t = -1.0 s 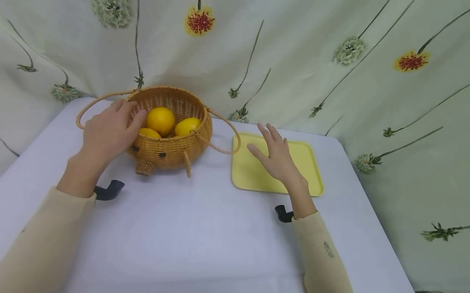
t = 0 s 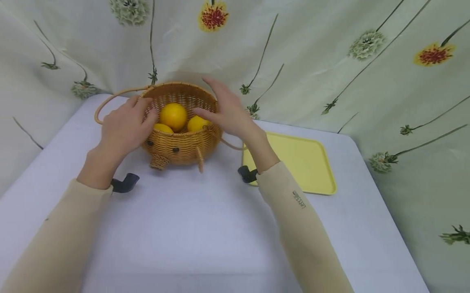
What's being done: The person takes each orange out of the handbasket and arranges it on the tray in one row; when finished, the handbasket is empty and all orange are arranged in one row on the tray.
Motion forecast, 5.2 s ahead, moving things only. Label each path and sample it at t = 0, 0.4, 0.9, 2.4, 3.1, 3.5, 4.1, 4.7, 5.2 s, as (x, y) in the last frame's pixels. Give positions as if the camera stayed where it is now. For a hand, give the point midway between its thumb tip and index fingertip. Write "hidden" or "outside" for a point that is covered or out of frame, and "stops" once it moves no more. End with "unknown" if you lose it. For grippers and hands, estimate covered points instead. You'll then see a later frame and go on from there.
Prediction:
yellow orange: (162, 130) (162, 130) (162, 130) (161, 128) (178, 115) (199, 103) (243, 110) (264, 120) (262, 133)
right hand: (189, 95) (162, 110) (154, 128) (153, 131) (172, 113) (194, 105) (236, 110) (256, 117) (251, 131)

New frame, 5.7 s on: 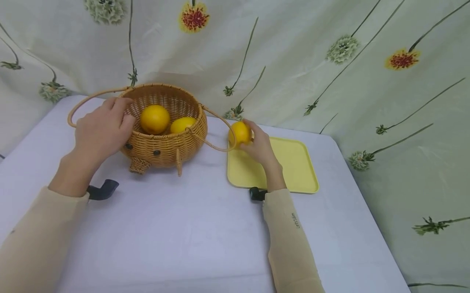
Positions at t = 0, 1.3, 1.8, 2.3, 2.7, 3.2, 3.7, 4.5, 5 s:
yellow orange: (155, 120) (155, 120) (155, 120) (155, 120) (155, 120) (155, 120) (155, 120) (144, 123) (141, 127)
right hand: (233, 132) (237, 126) (238, 118) (227, 111) (199, 93) (161, 93) (144, 100) (131, 122) (131, 128)

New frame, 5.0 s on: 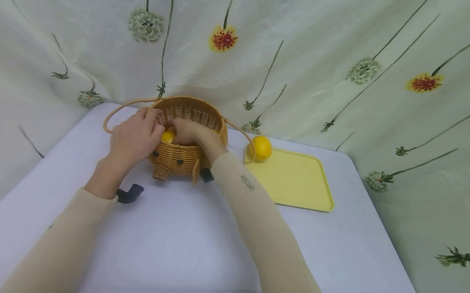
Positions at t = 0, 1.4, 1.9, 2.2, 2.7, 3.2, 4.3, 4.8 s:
yellow orange: (170, 136) (203, 120) (225, 120) (228, 122) (257, 127) (289, 132) (284, 152) (283, 151)
right hand: (158, 135) (194, 117) (218, 120) (222, 120) (247, 124) (278, 128) (275, 147) (276, 145)

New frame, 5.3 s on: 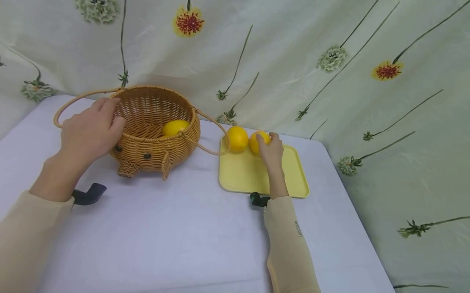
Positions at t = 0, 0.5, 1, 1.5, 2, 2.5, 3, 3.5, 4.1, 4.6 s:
pig-shaped wicker basket: (154, 129) (154, 129) (154, 129) (154, 129) (153, 129) (145, 132) (144, 133) (143, 135) (148, 138) (156, 143)
left hand: (109, 107) (109, 107) (109, 107) (109, 108) (107, 111) (109, 125) (103, 113) (101, 125) (114, 155) (135, 155)
right hand: (254, 134) (249, 139) (253, 133) (249, 126) (236, 121) stops

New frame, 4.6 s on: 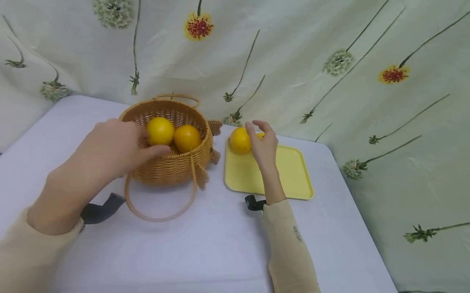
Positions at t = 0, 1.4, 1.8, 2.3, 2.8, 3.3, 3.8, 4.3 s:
yellow orange: (159, 132) (159, 132) (159, 132) (159, 132) (155, 133) (153, 141) (155, 143) (163, 128)
left hand: (146, 153) (134, 110) unknown
right hand: (241, 122) (203, 103) (169, 103) (152, 117) (145, 131) (145, 138) (147, 142) (156, 128)

